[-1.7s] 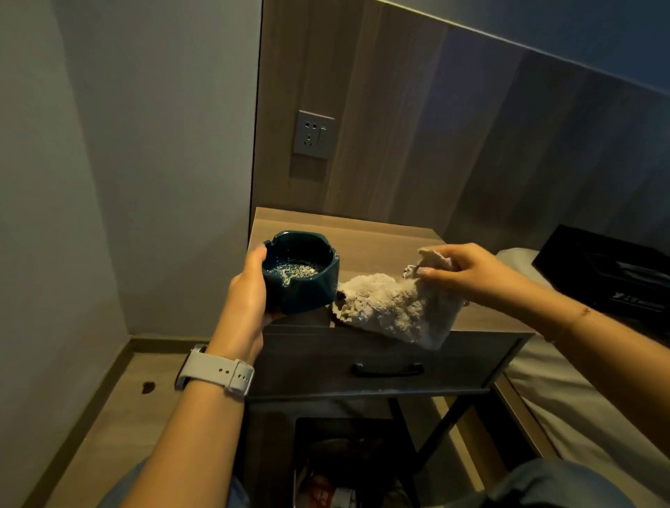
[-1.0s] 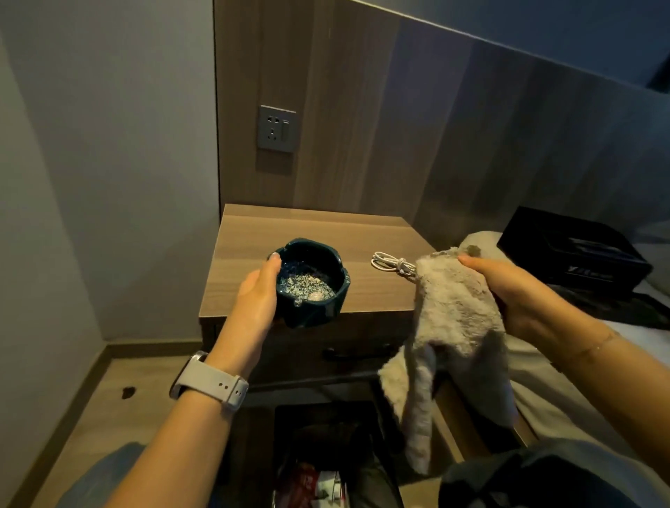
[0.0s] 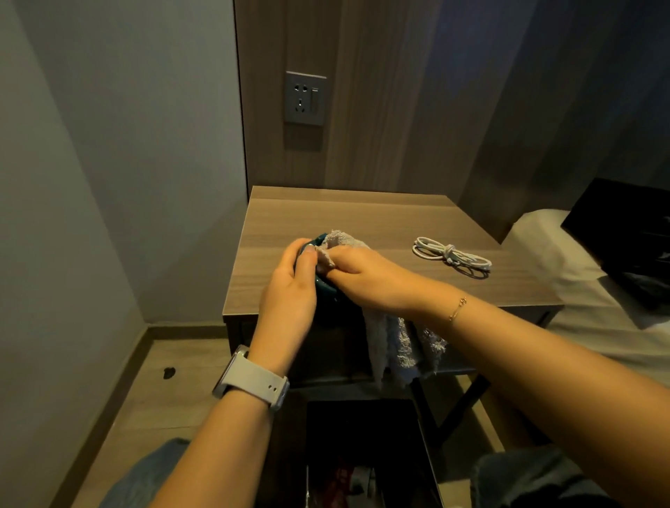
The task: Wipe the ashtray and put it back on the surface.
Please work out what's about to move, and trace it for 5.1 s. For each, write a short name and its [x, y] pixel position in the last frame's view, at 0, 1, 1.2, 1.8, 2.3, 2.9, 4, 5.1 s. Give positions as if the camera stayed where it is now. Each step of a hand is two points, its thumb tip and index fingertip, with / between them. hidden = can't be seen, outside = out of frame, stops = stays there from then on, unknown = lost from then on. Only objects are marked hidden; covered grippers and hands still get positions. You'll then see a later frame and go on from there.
dark teal ceramic ashtray: [326, 274] [322, 277] [326, 284] [331, 287] [329, 284] [344, 279] [376, 308] [362, 289]
fluffy gray cleaning cloth: [389, 325] [385, 326] [377, 309] [388, 324] [397, 337] [410, 323] [434, 305] [408, 376]
left hand: [306, 247]/[319, 237] [308, 248]/[321, 235] [307, 247]/[325, 236] [314, 252]/[325, 239] [313, 254]/[317, 237] [317, 254]/[326, 235] [343, 268]/[369, 264] [327, 262]/[337, 248]
right hand: [319, 266]/[319, 284] [321, 286]/[327, 302] [354, 260]/[342, 272] [339, 274]/[346, 288] [341, 284]/[340, 283] [388, 271]/[387, 285] [442, 226]/[418, 230] [401, 294]/[392, 262]

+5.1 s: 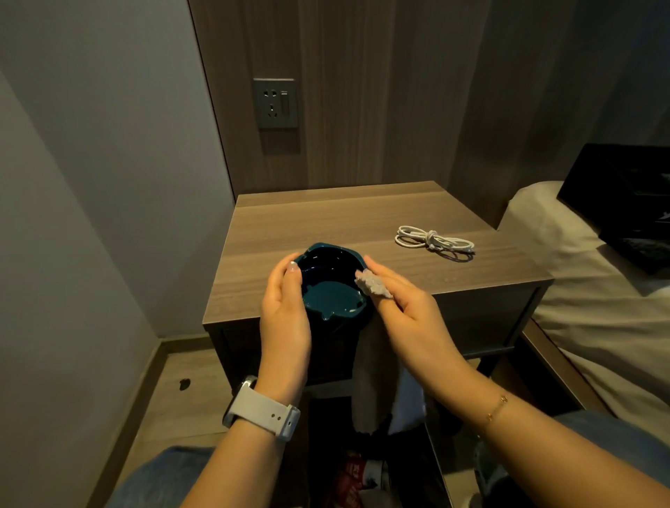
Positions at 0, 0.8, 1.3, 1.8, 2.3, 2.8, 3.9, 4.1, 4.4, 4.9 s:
dark teal ceramic ashtray: [332, 285] [354, 299] [334, 288] [340, 292] [339, 291] [340, 290] [383, 368] [380, 387] [374, 389] [369, 397]
fluffy gray cleaning cloth: [381, 367] [398, 377] [393, 397] [422, 415] [377, 420] [389, 438] [440, 461] [440, 445] [437, 444] [423, 439]
left hand: [293, 262]/[305, 247] [318, 261]/[347, 269] [296, 256]/[311, 262] [301, 262]/[312, 266] [300, 266]/[309, 267] [299, 266]/[311, 258] [379, 364]/[366, 311] [370, 367]/[362, 327] [366, 370]/[355, 329] [371, 378]/[362, 347]
right hand: [369, 286]/[357, 255] [386, 247]/[364, 250] [363, 312]/[358, 296] [399, 322]/[394, 315] [360, 326]/[352, 305] [366, 328]/[356, 303] [401, 325]/[393, 318] [399, 340]/[393, 339] [414, 330]/[406, 325] [373, 352]/[361, 345]

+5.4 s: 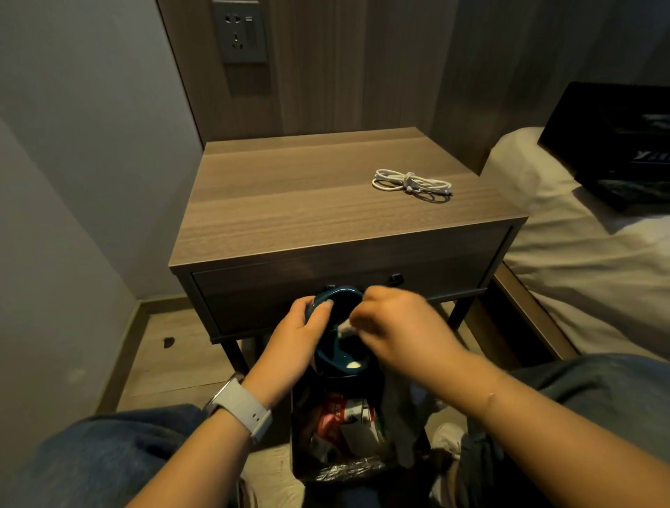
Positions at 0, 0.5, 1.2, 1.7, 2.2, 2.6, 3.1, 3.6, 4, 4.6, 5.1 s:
dark teal ceramic ashtray: [339, 330] [327, 317] [334, 320] [370, 318] [364, 345] [355, 344] [353, 333] [362, 329] [348, 313] [344, 317] [350, 329]
fluffy gray cleaning cloth: [404, 398] [374, 398] [412, 367] [462, 372] [412, 356] [415, 375] [432, 380] [419, 385] [425, 354] [401, 400] [405, 386]
left hand: [328, 300]/[329, 297] [312, 295]/[306, 290] [310, 292]/[310, 280] [356, 291]/[358, 272] [351, 375]/[360, 320] [341, 372]/[353, 321] [334, 309]/[337, 291] [330, 293]/[347, 291] [321, 287]/[320, 269] [329, 299]/[322, 283] [332, 297]/[334, 287]
right hand: [354, 333]/[354, 324] [340, 325]/[348, 326] [418, 277]/[418, 288] [397, 329]/[375, 300] [401, 367]/[389, 323] [398, 360]/[381, 322] [374, 326]/[366, 316] [383, 277]/[381, 293] [395, 275]/[391, 269] [345, 342]/[351, 342] [360, 354]/[347, 357]

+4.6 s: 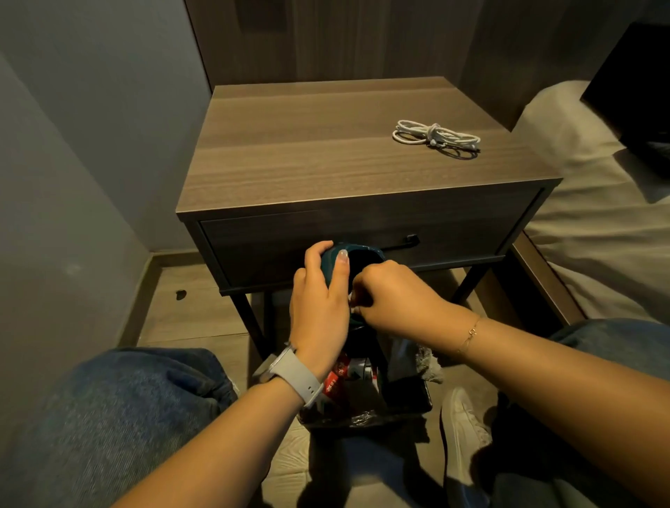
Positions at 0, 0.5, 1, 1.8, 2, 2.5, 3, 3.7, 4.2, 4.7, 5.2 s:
dark teal ceramic ashtray: [355, 274] [360, 287] [364, 268] [337, 300] [347, 308] [326, 309] [331, 301] [345, 287] [336, 289] [342, 323] [321, 269]
fluffy gray cleaning cloth: [408, 358] [414, 345] [443, 334] [435, 322] [386, 269] [342, 303] [402, 358] [360, 362] [346, 362] [398, 337] [388, 372]
left hand: [341, 254]/[334, 238] [344, 252]/[346, 243] [365, 267]/[350, 220] [308, 267]/[327, 275] [330, 282]/[349, 288] [310, 292]/[335, 290] [295, 270]/[317, 281] [309, 267]/[336, 271] [322, 277]/[348, 276] [331, 271]/[347, 277] [292, 245]/[310, 241]
right hand: [354, 300]/[361, 300] [370, 312]/[357, 314] [385, 290]/[369, 249] [419, 244]/[399, 239] [388, 204]/[382, 210] [348, 316]/[316, 301] [386, 296]/[353, 289] [373, 383]/[347, 363] [390, 253]/[379, 234] [332, 252]/[314, 250] [381, 288]/[369, 292]

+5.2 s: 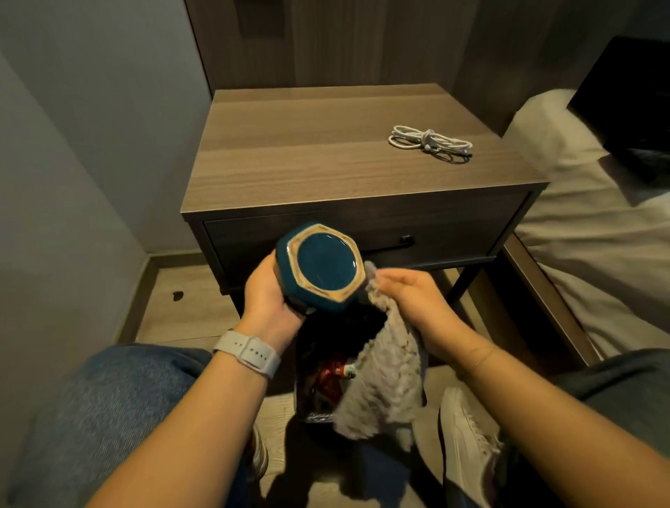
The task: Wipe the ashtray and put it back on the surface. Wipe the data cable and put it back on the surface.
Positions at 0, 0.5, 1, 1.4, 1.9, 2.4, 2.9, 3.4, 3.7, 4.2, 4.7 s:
dark teal ceramic ashtray: [320, 268] [319, 262] [306, 151] [266, 135] [267, 95] [259, 77] [249, 85] stops
fluffy gray cleaning cloth: [385, 367] [372, 422] [409, 155] [359, 220] [356, 219] [358, 207] [467, 194] [436, 213] [416, 242] [365, 363] [368, 334]
coiled white data cable: [429, 141] [429, 141] [429, 141] [429, 141] [429, 141] [429, 141] [428, 125] [370, 95] [325, 175] [343, 315] [342, 321]
left hand: [293, 244]/[310, 240] [277, 234]/[299, 237] [307, 101]/[290, 130] [294, 122]/[275, 127] [280, 83]/[270, 94] [277, 68]/[273, 57] [429, 133]/[436, 113] [371, 108]/[361, 118] [336, 178]/[339, 196] [343, 318]/[350, 333] [343, 318]/[334, 333]
right hand: [378, 286]/[366, 290] [364, 318]/[349, 318] [462, 21]/[453, 0] [336, 158]/[337, 150] [341, 137]/[323, 125] [348, 118]/[333, 106] [475, 114]/[467, 113] [440, 135]/[425, 121] [383, 192]/[358, 181] [356, 289]/[354, 293] [350, 290]/[343, 290]

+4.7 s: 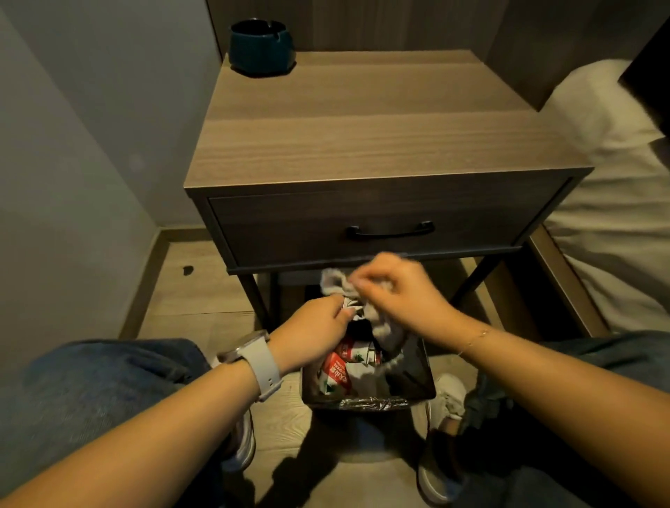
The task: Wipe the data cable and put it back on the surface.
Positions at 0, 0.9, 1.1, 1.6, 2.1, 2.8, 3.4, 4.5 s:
fluffy gray cleaning cloth: [379, 325] [415, 318] [360, 323] [383, 364] [373, 339] [401, 357] [399, 107] [335, 21]
coiled white data cable: [352, 309] [329, 295] [315, 266] [320, 284] [343, 309] [340, 311] [252, 73] outside
left hand: [353, 306]/[343, 321] [339, 285]/[352, 279] [338, 275]/[351, 260] [334, 279]/[346, 271] [352, 295]/[366, 294] [348, 289]/[366, 308] [268, 67]/[236, 59] [413, 68]/[416, 48]
right hand: [361, 277]/[354, 277] [380, 253]/[381, 238] [341, 280]/[334, 269] [351, 329]/[328, 322] [352, 296]/[339, 282] [386, 303]/[384, 304] outside [504, 130]/[500, 103]

